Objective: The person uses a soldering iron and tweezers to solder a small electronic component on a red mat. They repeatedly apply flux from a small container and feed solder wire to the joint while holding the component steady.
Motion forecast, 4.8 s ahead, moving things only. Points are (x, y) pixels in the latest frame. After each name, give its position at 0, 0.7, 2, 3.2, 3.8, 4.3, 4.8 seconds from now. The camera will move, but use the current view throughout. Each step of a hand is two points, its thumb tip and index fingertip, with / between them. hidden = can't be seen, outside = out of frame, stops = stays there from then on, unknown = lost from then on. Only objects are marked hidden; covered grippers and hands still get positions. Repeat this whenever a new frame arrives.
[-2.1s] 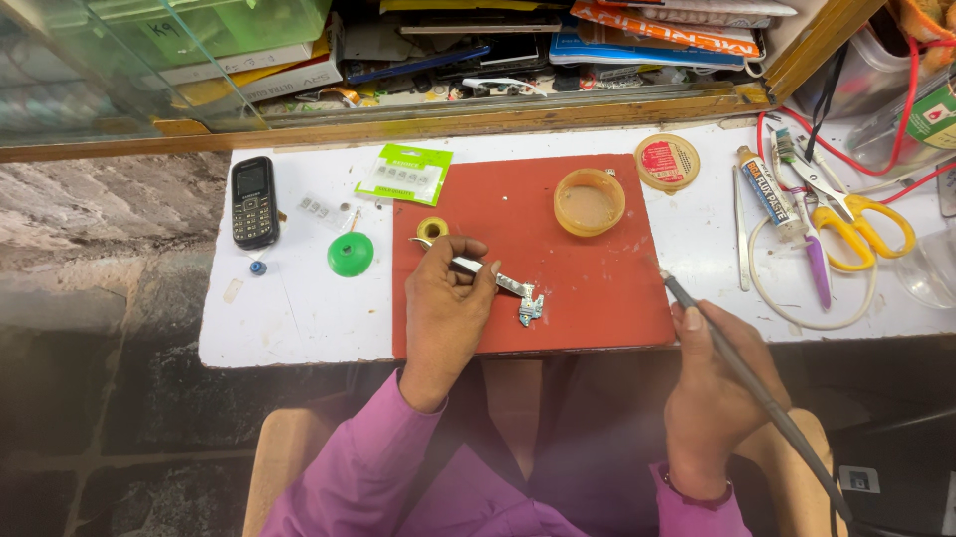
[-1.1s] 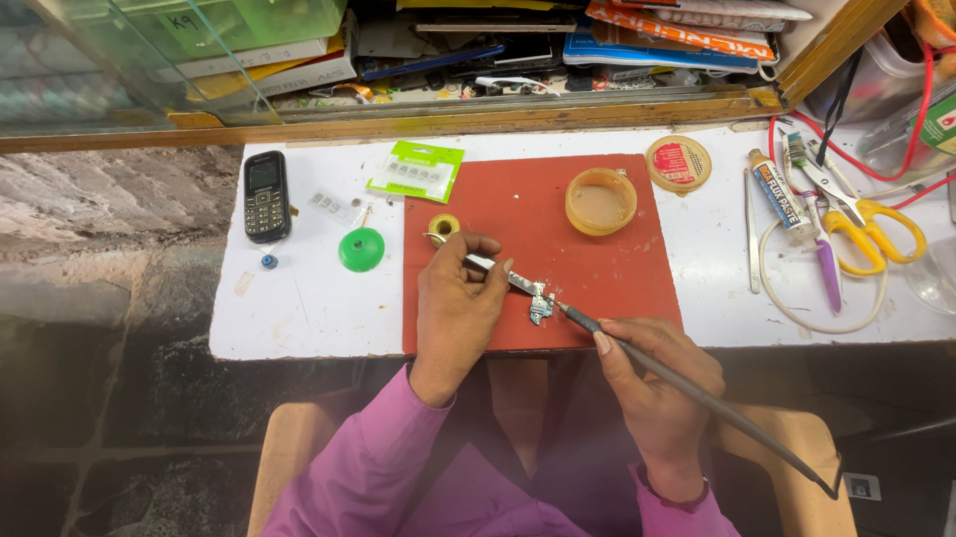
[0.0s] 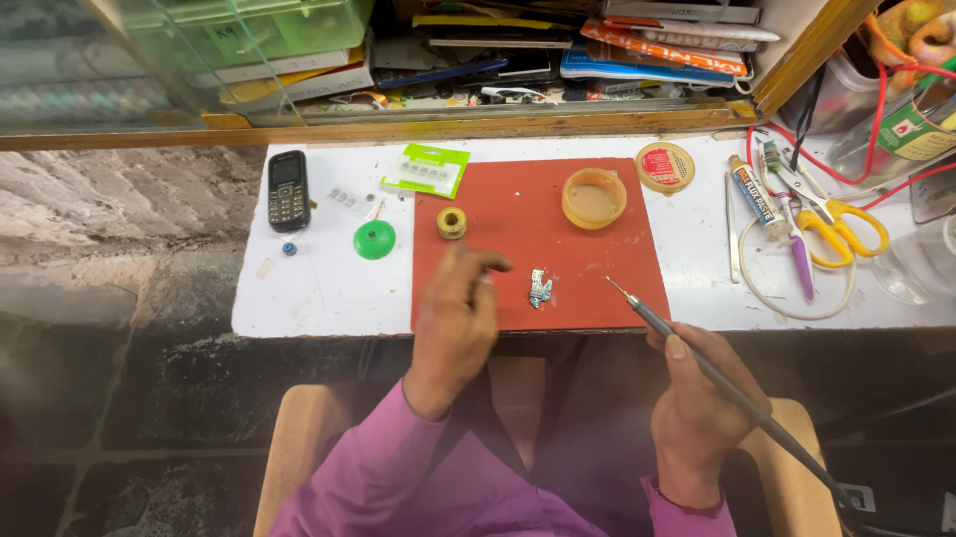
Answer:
black soldering iron: (710, 370) (719, 391) (670, 348) (664, 349) (632, 318) (647, 296) (660, 281)
curved metal tweezers: hidden (499, 247) (482, 222) (528, 218) stops
left hand: (490, 282)/(500, 268) (532, 267)/(525, 266) (500, 256)/(513, 240) (530, 287)/(535, 275) (559, 324)/(544, 319) (559, 300)/(557, 274) (576, 281)/(577, 260)
right hand: (672, 342)/(679, 325) (684, 363)/(689, 344) (626, 326)/(634, 312) (625, 330)/(633, 316) (621, 314)/(641, 296) (677, 308)/(662, 285) (698, 288)/(679, 280)

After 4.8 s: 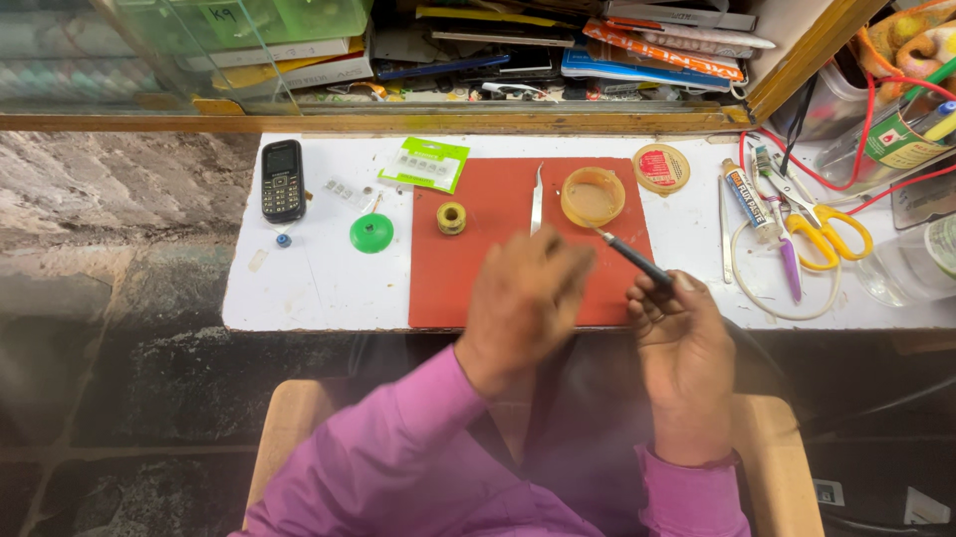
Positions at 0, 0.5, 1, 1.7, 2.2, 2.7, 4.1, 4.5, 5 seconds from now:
black soldering iron: (660, 277) (693, 251) (650, 252) (642, 260) stops
curved metal tweezers: (536, 209) (538, 208) (539, 207) (491, 189) (665, 276) (669, 302) (582, 287) (580, 289) (614, 302)
round amber flux container: (593, 197) (574, 168) (554, 168) (554, 168) (554, 168) (560, 165) (523, 254) (524, 250) (498, 203)
left hand: (579, 276)/(581, 255) (554, 200)/(565, 200) (555, 230)/(524, 211) (501, 220)/(486, 220) (583, 253)/(552, 229) (564, 196)/(539, 144) (515, 293)/(510, 224) (515, 286)/(506, 216) (514, 229)/(476, 169)
right hand: (692, 286)/(674, 278) (726, 279)/(714, 266) (702, 271)/(649, 254) (661, 300)/(619, 294) (647, 286)/(639, 258) (663, 321)/(672, 295) (581, 295)/(579, 284) (586, 298)/(588, 285) (623, 314)/(627, 297)

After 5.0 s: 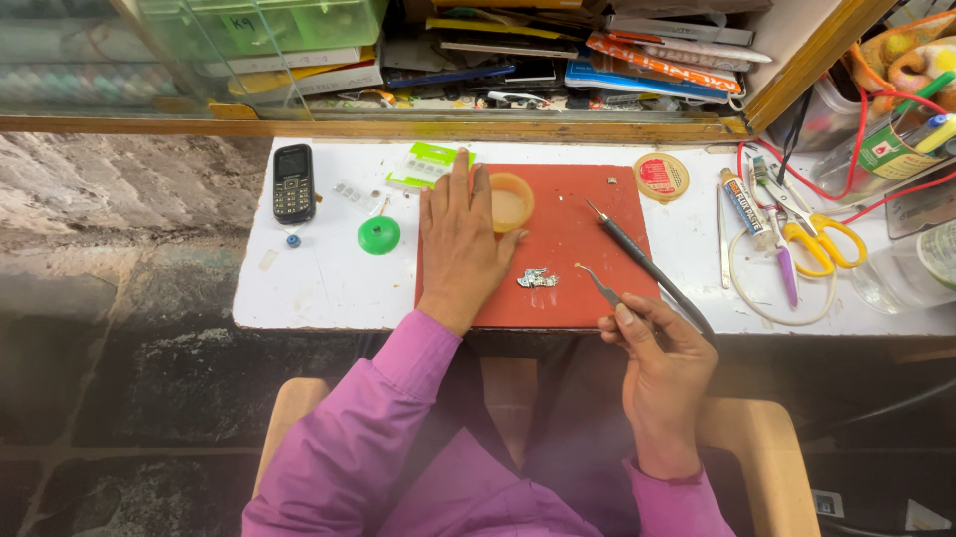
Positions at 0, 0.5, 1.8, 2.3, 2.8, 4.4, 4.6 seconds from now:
curved metal tweezers: (615, 300) (599, 315) (605, 320) (598, 320) (597, 322) (591, 320) (589, 324)
left hand: (519, 227)/(484, 168) (568, 323)/(551, 275) (540, 282)/(534, 270) (540, 281)/(535, 270) unknown
right hand: (624, 312)/(628, 296) (623, 332)/(616, 318) (599, 329)/(605, 309) (594, 328)/(599, 310) (592, 329)/(597, 312) (584, 323)/(588, 308) (582, 324)/(586, 312)

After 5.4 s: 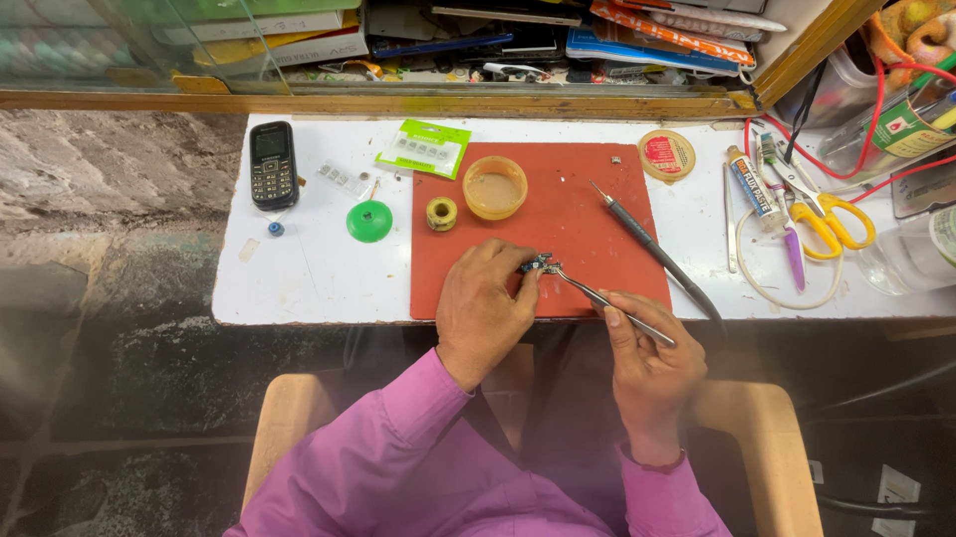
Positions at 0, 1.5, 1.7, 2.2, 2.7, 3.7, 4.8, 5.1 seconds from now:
black soldering iron: (654, 249) (654, 249) (654, 249) (654, 249) (654, 249) (654, 249) (654, 248) (673, 274)
curved metal tweezers: (612, 306) (605, 307) (604, 312) (596, 317) (598, 318) (631, 310) (727, 252) (727, 252)
left hand: (536, 273)/(533, 259) (536, 274)/(532, 260) (536, 274)/(532, 259) (536, 272)/(531, 259) (535, 273)/(532, 259) (534, 272)/(529, 260) (537, 274)/(527, 253) (565, 292)/(554, 271)
right hand: (609, 313)/(612, 297) (598, 311)/(602, 295) (598, 313)/(602, 298) (590, 318)/(594, 304) (590, 320)/(595, 306) (638, 312)/(644, 300) (655, 262)/(671, 250) (680, 291)/(684, 279)

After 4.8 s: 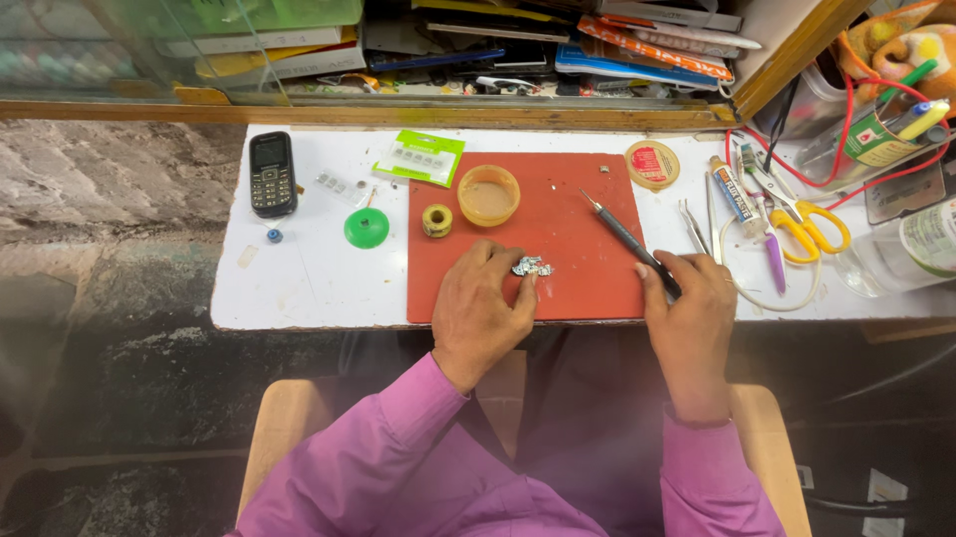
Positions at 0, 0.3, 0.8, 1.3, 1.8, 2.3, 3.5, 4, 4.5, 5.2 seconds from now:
black soldering iron: (642, 254) (660, 277) (664, 351) (654, 341) (688, 298) (674, 279) (657, 284) (657, 287) (657, 297) (655, 301)
yellow solder wire spool: (436, 221) (436, 221) (436, 221) (436, 221) (436, 221) (444, 219) (527, 254) (525, 254) (517, 249) (524, 253)
left hand: (531, 278)/(520, 257) (557, 294)/(546, 274) (678, 332)/(668, 356) (643, 324)/(649, 345) (526, 283)/(506, 271) (448, 229)/(441, 200) (533, 270)/(529, 240) (534, 271)/(528, 242) (526, 266)/(520, 235) (534, 270)/(528, 239)
right hand: (643, 267)/(659, 256) (667, 294)/(670, 282) (648, 414)/(659, 414) (613, 383)/(649, 347) (737, 319)/(684, 291) (668, 268)/(658, 258) (642, 274)/(639, 264) (642, 276)/(640, 266) (631, 292)/(639, 274) (624, 298)/(632, 279)

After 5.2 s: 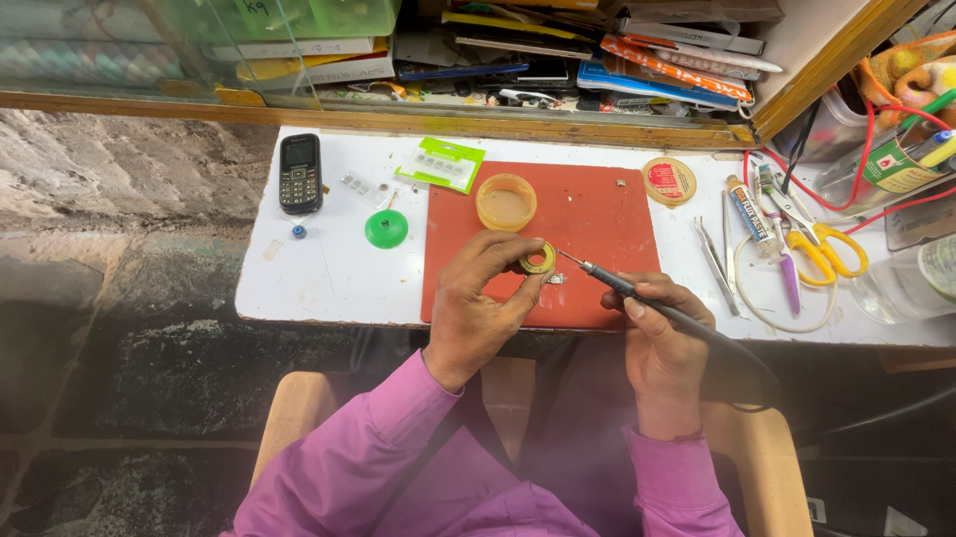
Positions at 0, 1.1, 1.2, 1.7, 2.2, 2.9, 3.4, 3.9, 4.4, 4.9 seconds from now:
black soldering iron: (663, 309) (664, 310) (666, 308) (680, 336) (675, 351) (673, 331) (673, 325) (674, 300) stops
yellow solder wire spool: (536, 257) (534, 257) (518, 247) (451, 234) stops
left hand: (545, 273)/(540, 243) (540, 272)/(536, 241) (525, 264)/(520, 235) (468, 246)/(448, 212) (543, 280)/(544, 262) (550, 271)/(537, 270) (542, 275)/(550, 267) (538, 271)/(537, 264) stops
right hand: (632, 305)/(641, 287) (635, 308)/(645, 289) (639, 304)/(648, 287) (645, 322)/(659, 304) (634, 331)/(646, 316) (633, 319)/(641, 303) (631, 314)/(638, 297) (630, 293)/(637, 278) stops

